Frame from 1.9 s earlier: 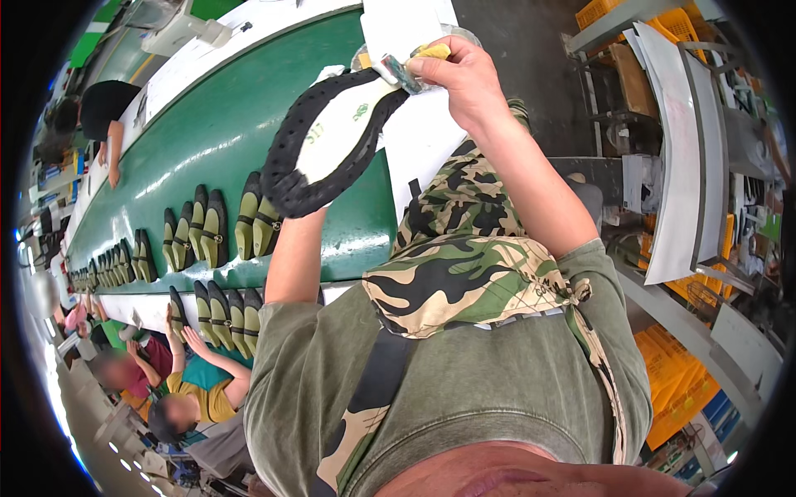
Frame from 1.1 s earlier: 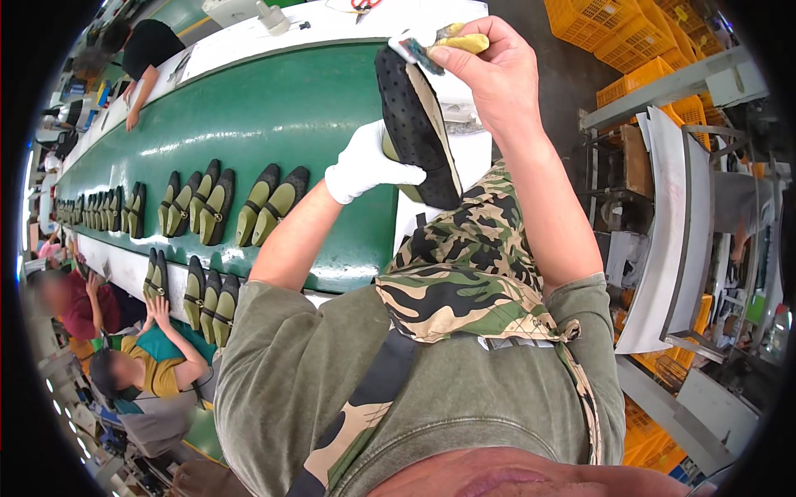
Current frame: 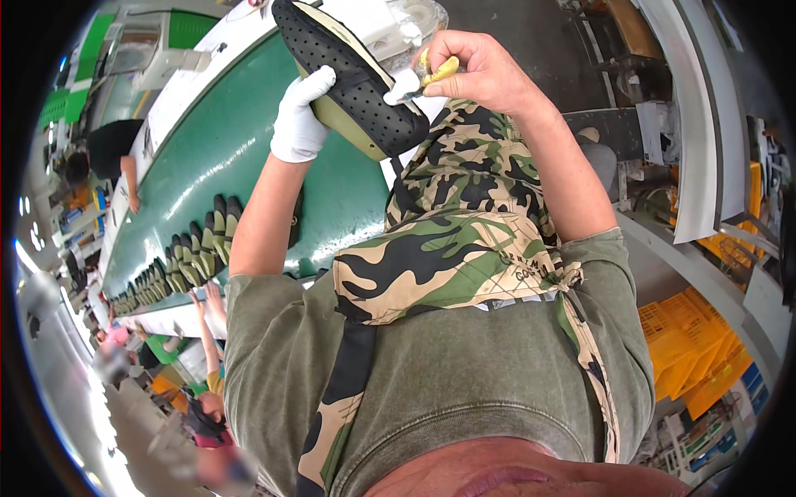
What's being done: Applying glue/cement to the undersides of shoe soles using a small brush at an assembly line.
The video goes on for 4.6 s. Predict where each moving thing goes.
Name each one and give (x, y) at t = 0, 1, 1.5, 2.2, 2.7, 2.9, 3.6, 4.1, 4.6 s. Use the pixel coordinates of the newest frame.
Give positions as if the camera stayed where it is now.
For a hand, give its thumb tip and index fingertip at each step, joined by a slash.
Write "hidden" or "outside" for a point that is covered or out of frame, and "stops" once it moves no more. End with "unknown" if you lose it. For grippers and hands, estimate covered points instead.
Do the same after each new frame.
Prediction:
small yellow-handled glue brush: (420, 81) (603, 96) (605, 96) (586, 94) (580, 78) (565, 63) (420, 49) (407, 56) (376, 49)
olive and black strap shoe: (352, 84) (673, 13) (697, 42) (701, 37) (706, 32) stops
olive and black strap shoe: (281, 211) (281, 211) (281, 211) (281, 211) (302, 191) (339, 195) (302, 116) (343, 124) (369, 88)
left hand: (328, 71)/(344, 55) (687, 3)/(678, 1) unknown
right hand: (428, 93)/(445, 77) (601, 100)/(608, 104) (604, 97)/(607, 102) (596, 96)/(592, 96) (592, 81)/(589, 79) (573, 64)/(578, 63) (413, 51)/(423, 41) (401, 52)/(407, 40) (370, 45)/(378, 30)

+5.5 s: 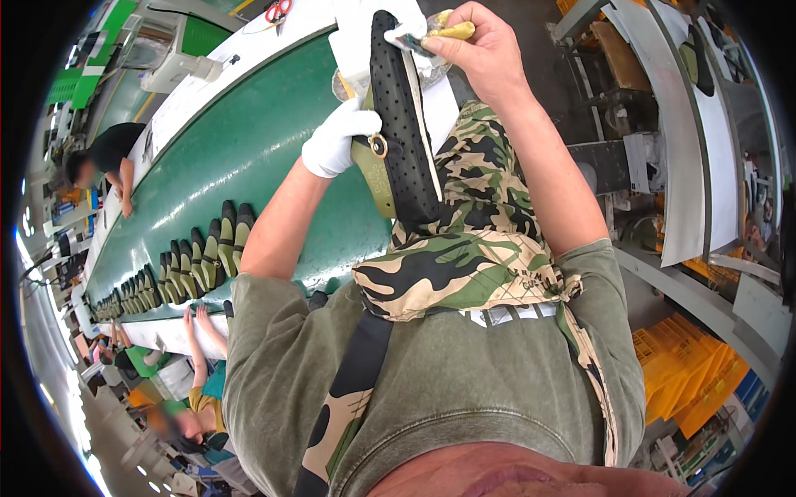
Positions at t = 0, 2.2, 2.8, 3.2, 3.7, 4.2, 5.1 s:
small yellow-handled glue brush: (430, 40) (579, 118) (546, 103) (479, 55) (451, 42) (440, 44) (425, 57)
olive and black strap shoe: (400, 124) hidden (744, 133) stops
olive and black strap shoe: (278, 217) (278, 217) (278, 217) (311, 200) (323, 211) (322, 214) (288, 114)
left hand: (377, 121)/(403, 102) (710, 109)/(716, 93) (283, 225)/(264, 216) (310, 234)/(292, 224) (329, 245)/(305, 232) (331, 244)/(309, 227) (346, 137)/(306, 97)
right hand: (434, 50)/(450, 43) (591, 126)/(586, 127) (555, 104)/(552, 105) (483, 63)/(489, 62) (454, 46)/(457, 42) (452, 46)/(449, 43) (430, 50)/(432, 50)

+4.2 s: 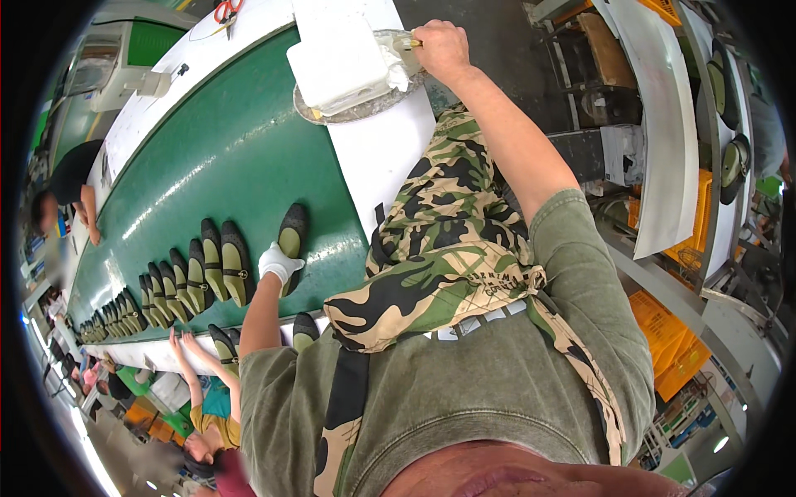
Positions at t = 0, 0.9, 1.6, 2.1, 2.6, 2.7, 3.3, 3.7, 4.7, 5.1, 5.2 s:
small yellow-handled glue brush: (408, 43) (392, 80) (324, 133) (250, 176) (276, 113) (289, 146) (418, 166) (580, 133) (546, 143) stops
olive and black strap shoe: (290, 246) (247, 193) (289, 203) (294, 151) (317, 180) (314, 170) (308, 125) (307, 78) (715, 37) hidden (769, 251)
left hand: (301, 263)/(277, 246) (305, 197)/(253, 152) (323, 184)/(305, 140) (334, 186)/(293, 139) (299, 218)/(309, 162) (289, 203)/(305, 158) (267, 130)/(294, 99) (256, 83)/(301, 33) unknown
right hand: (421, 46)/(417, 42) (399, 72)/(401, 69) (322, 132)/(331, 115) (250, 175)/(258, 144) (281, 122)/(282, 101) (307, 161)/(309, 142) (423, 180)/(439, 163) (581, 144)/(591, 141) (546, 146)/(550, 148) stops

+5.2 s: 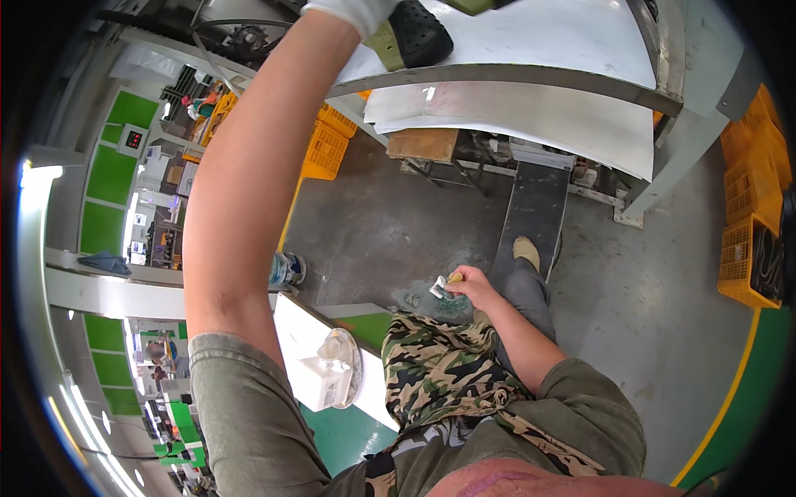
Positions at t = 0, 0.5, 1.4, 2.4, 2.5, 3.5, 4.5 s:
small yellow-handled glue brush: (446, 285) (445, 286) (448, 289) (463, 274) (462, 270) (433, 278) (342, 381)
olive and black strap shoe: (334, 69) (312, 59) (273, 61) hidden hidden hidden hidden
olive and black strap shoe: (410, 37) (410, 37) (388, 39) hidden hidden hidden hidden
olive and black strap shoe: outside outside outside outside outside (374, 476) (302, 457)
left hand: outside (353, 10)/outside (416, 11)/outside unknown
right hand: (447, 286)/(452, 282) (446, 288)/(451, 284) (449, 291)/(453, 286) (465, 269)/(468, 267) (466, 267)/(468, 266) (434, 271)/(434, 272) (339, 384)/(340, 377)

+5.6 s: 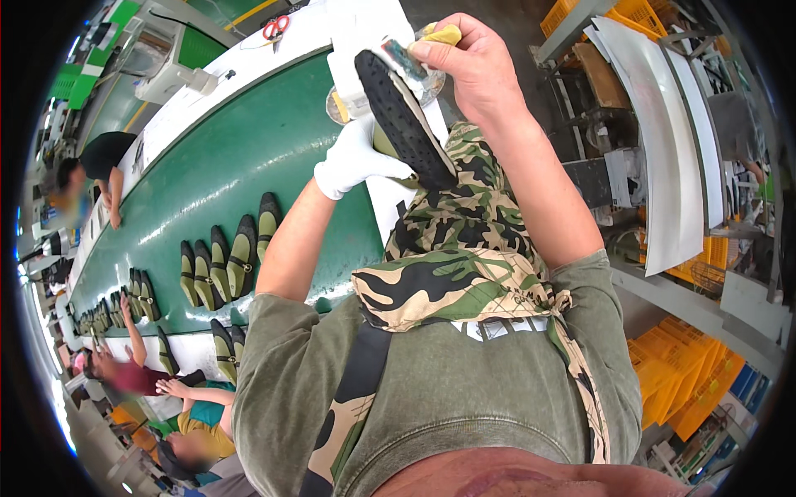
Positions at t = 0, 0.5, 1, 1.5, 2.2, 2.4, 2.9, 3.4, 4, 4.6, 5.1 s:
small yellow-handled glue brush: (418, 52) (429, 84) (499, 121) (571, 148) (550, 164) (552, 169) (551, 165) (558, 158) (565, 162) (498, 92) (438, 64)
olive and black strap shoe: (403, 122) (402, 138) (413, 114) (550, 33) hidden hidden hidden hidden hidden hidden hidden
olive and black strap shoe: (267, 226) (267, 226) (267, 226) (267, 226) (267, 226) (267, 226) (267, 226) (267, 226) (267, 226) (291, 216) (308, 218)
left hand: (410, 167)/(405, 118) (377, 129)/(398, 109) (382, 88)/(399, 76) (505, 8)/outside unknown
right hand: (417, 49)/(428, 41) (432, 88)/(446, 82) (496, 131)/(508, 124) (569, 148)/(573, 150) (555, 168)/(556, 171) (555, 167)/(555, 170) (554, 165)/(554, 167) (563, 160)/(562, 158) (574, 159)/(568, 157) (497, 91)/(503, 87) (439, 68)/(442, 62)

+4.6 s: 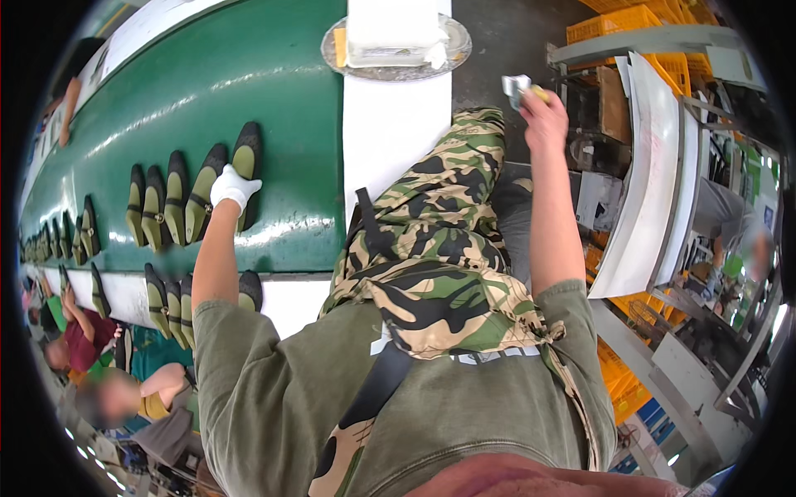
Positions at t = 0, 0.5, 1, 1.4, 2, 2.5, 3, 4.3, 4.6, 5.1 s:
small yellow-handled glue brush: (525, 91) (470, 35) (464, 37) (481, 54) (482, 72) (526, 101) (585, 118) (548, 183) (558, 188) (600, 186)
olive and black strap shoe: (245, 168) (262, 184) (263, 186) (256, 187) (302, 118) (385, 156) (457, 115) (457, 129) (496, 120) (623, 131)
left hand: (257, 185)/(230, 174) (269, 209)/(246, 184) (270, 208)/(245, 188) (261, 192)/(251, 180) (363, 148)/(335, 71) (446, 164)/(460, 83) (469, 172)/(465, 99) (453, 77)/(470, 63) (501, 97)/(509, 48) (634, 125)/(636, 70)
right hand: (525, 90)/(531, 88) (471, 40)/(476, 34) (470, 43)/(471, 35) (482, 52)/(488, 53) (487, 69)/(495, 63) (528, 95)/(536, 91) (599, 122)/(606, 107) (546, 191)/(565, 184) (555, 200)/(570, 192) (592, 192)/(598, 192)

